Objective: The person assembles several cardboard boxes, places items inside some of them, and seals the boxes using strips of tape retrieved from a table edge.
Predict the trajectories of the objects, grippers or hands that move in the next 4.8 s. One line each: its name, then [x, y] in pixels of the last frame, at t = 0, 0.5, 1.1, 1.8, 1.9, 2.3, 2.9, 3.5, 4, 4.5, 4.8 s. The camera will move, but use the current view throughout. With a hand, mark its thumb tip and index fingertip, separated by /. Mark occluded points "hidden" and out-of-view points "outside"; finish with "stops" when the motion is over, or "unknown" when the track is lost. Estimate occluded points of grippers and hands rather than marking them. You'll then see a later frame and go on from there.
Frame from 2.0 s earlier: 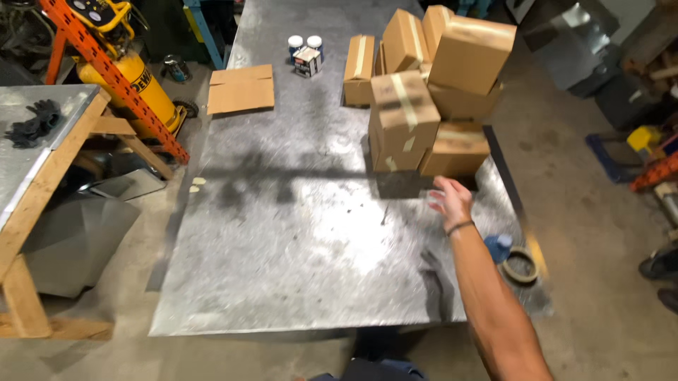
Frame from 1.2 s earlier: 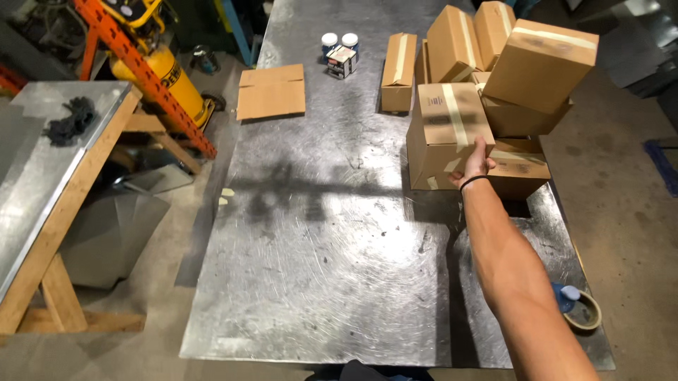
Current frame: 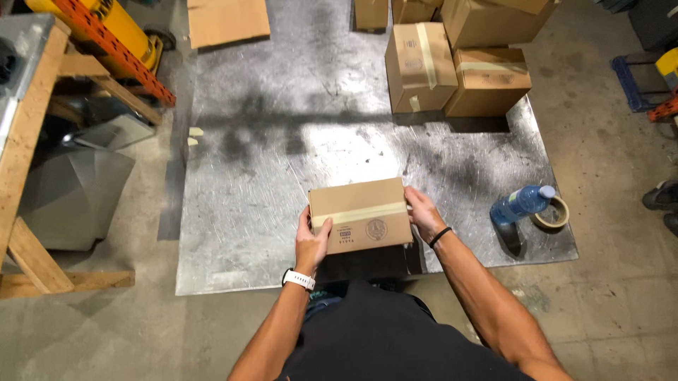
brown cardboard box with printed stamps: [360, 215] [356, 213] [363, 211] [369, 214] [368, 214] [368, 214] [357, 216] [358, 217] [361, 213] [356, 207] [353, 200]
strip of masking tape: [359, 214] [357, 211] [362, 209] [364, 212] [362, 212] [357, 212] [353, 211] [375, 204] [446, 190] [521, 184] [460, 171]
left hand: [332, 215]/[309, 204] [330, 218]/[307, 204] [315, 226]/[313, 216] [322, 225]/[321, 222] [320, 221]/[323, 223] [315, 220]/[318, 222] [309, 206]/[308, 208] [348, 222]/[328, 188] [371, 243]/[355, 197] [354, 249]/[359, 192] [432, 203]/[398, 149]
right hand: [403, 186]/[403, 186] [406, 209]/[403, 197] [394, 207]/[407, 189] [400, 206]/[411, 190] [401, 206]/[411, 190] [399, 207]/[411, 189] [326, 222]/[324, 187] [362, 193]/[357, 190] [493, 174]/[490, 170] [542, 157]/[541, 151] [467, 145]/[468, 130]

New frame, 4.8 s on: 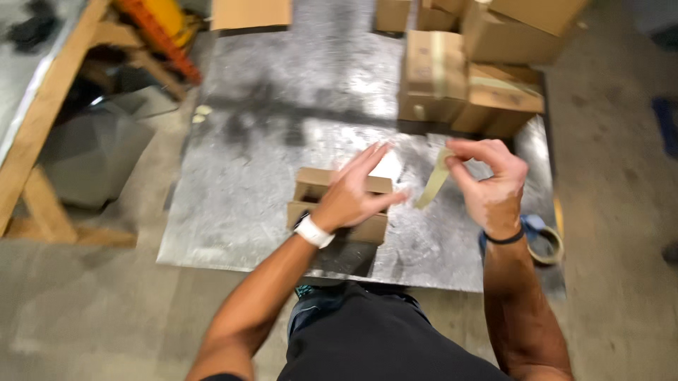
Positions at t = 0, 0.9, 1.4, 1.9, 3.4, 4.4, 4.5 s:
brown cardboard box with printed stamps: [339, 206] [339, 206] [339, 206] [339, 206] [348, 202] [361, 204] [359, 198]
strip of masking tape: [434, 180] [173, 132] [172, 131] [188, 126] [205, 122] stops
left hand: [408, 210]/[386, 151] [167, 141]/[169, 140] [162, 136]/[166, 137] [164, 123]/[168, 126] [322, 192]/[320, 157] [309, 182]/[298, 151] [292, 181]/[289, 159]
right hand: [453, 157]/[454, 141] [171, 142]/[178, 134] [186, 127]/[191, 131] [211, 129]/[222, 134] [356, 190]/[365, 209] [414, 212]/[417, 212] [425, 208]/[429, 213]

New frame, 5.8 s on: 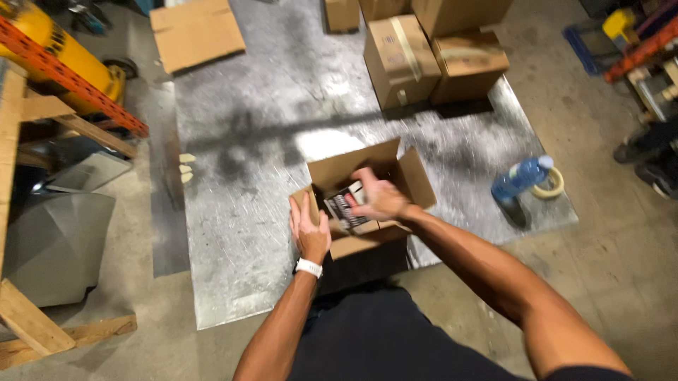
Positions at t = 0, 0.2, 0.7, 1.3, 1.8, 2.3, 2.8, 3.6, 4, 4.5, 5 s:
brown cardboard box with printed stamps: [362, 199] [360, 203] [354, 207] [353, 204] [356, 194] [340, 157] [346, 187] [347, 188] [355, 186] [349, 187] [350, 194]
small black and white product box: [349, 206] [410, 157] [522, 92] [501, 122] stops
strip of masking tape: hidden hidden hidden hidden hidden [348, 197] [343, 174] [344, 177] [355, 174] [356, 171] [363, 176]
left hand: [322, 214]/[305, 193] [321, 218]/[303, 193] [323, 220]/[309, 195] [318, 218]/[304, 192] [318, 215]/[299, 189] [235, 171]/[242, 167] [305, 191]/[285, 176] [294, 183]/[295, 184] [304, 180]/[305, 182] [292, 181]/[282, 162] [303, 205]/[283, 183]
right hand: [353, 218]/[356, 184] [410, 157]/[413, 134] [513, 90]/[528, 83] [490, 131]/[506, 114] [425, 186]/[410, 180] [396, 184]/[399, 153] [385, 166]/[385, 160] [386, 165]/[394, 158] [295, 190]/[310, 184] [303, 178]/[311, 182] [320, 180]/[326, 183]

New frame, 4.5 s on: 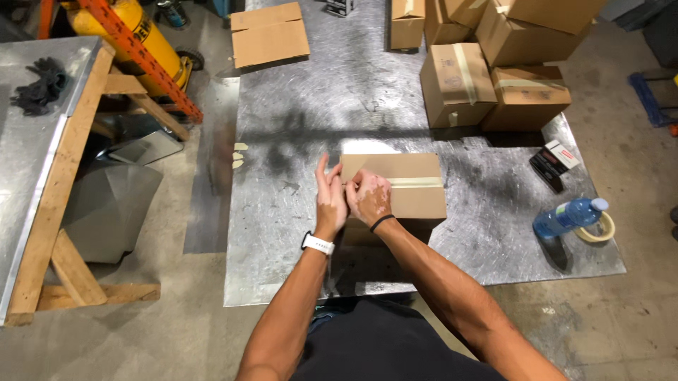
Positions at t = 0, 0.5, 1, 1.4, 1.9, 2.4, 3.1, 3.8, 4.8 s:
strip of masking tape: [400, 182] [405, 188] [430, 180] [496, 187] [541, 192] [442, 154] [198, 152] [234, 180] [239, 171]
left hand: [341, 181]/[334, 162] [343, 206]/[327, 183] [384, 203]/[379, 178] [420, 215]/[409, 181] [462, 218]/[442, 165] [423, 159]/[432, 155] [195, 168]/[192, 153] [228, 190]/[230, 188] [232, 187]/[218, 179]
right hand: [348, 181]/[355, 186] [363, 186]/[368, 190] [451, 174]/[451, 178] [542, 183]/[548, 185] [543, 175]/[545, 160] [446, 140]/[435, 118] [211, 134]/[211, 130] [250, 170]/[261, 169] [370, 189]/[372, 199]

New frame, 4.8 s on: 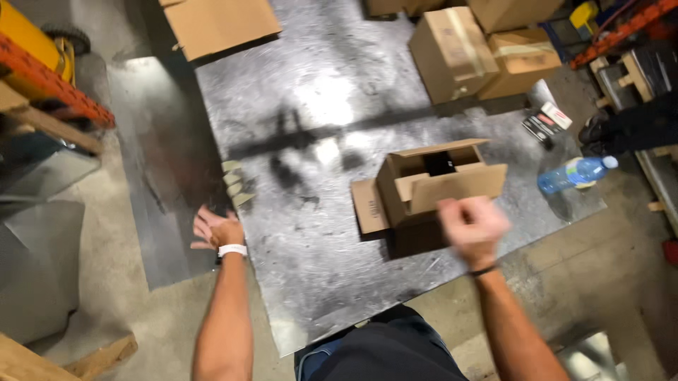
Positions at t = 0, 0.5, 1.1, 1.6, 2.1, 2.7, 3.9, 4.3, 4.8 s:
brown cardboard box with printed stamps: [432, 190] [442, 187] [513, 202] [466, 171] [413, 215] [410, 184] outside outside [269, 75]
flattened cardboard box: [222, 23] [222, 23] [222, 23] [222, 23] [222, 23] [222, 23] [199, 7] [198, 48] [319, 85]
left hand: [230, 218]/[210, 214] [405, 185]/[378, 160] [475, 248]/[436, 187] [403, 247]/[413, 224] [404, 256]/[388, 243] [359, 200]/[318, 198] [220, 37]/[229, 39] [243, 72]/[241, 80] [288, 130]/[284, 132]
right hand: [436, 203]/[443, 214] [484, 171]/[472, 158] [498, 218]/[531, 150] [486, 195]/[485, 190] [464, 188]/[466, 185] [450, 150]/[452, 153] [331, 48]/[335, 44] [316, 40]/[311, 38] [329, 123]/[334, 122]

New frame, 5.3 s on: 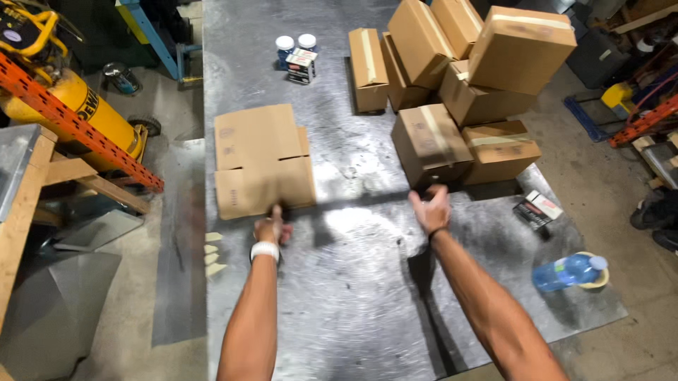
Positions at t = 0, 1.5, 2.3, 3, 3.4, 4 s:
brown cardboard box with printed stamps: [431, 146] [411, 196] [403, 293] [409, 295] [412, 295] [405, 264]
strip of masking tape: [438, 134] [409, 182] [401, 286] [405, 288] [390, 271] [384, 242]
left hand: [284, 210]/[290, 230] [348, 348]/[357, 341] [375, 285]/[356, 271] [396, 286]/[369, 266] [454, 328]/[424, 289] [409, 286]/[412, 273]
right hand: [402, 194]/[420, 192] [409, 237]/[433, 190] [438, 329]/[450, 297] [443, 300]/[446, 306] [438, 278]/[444, 282] [425, 231]/[434, 230]

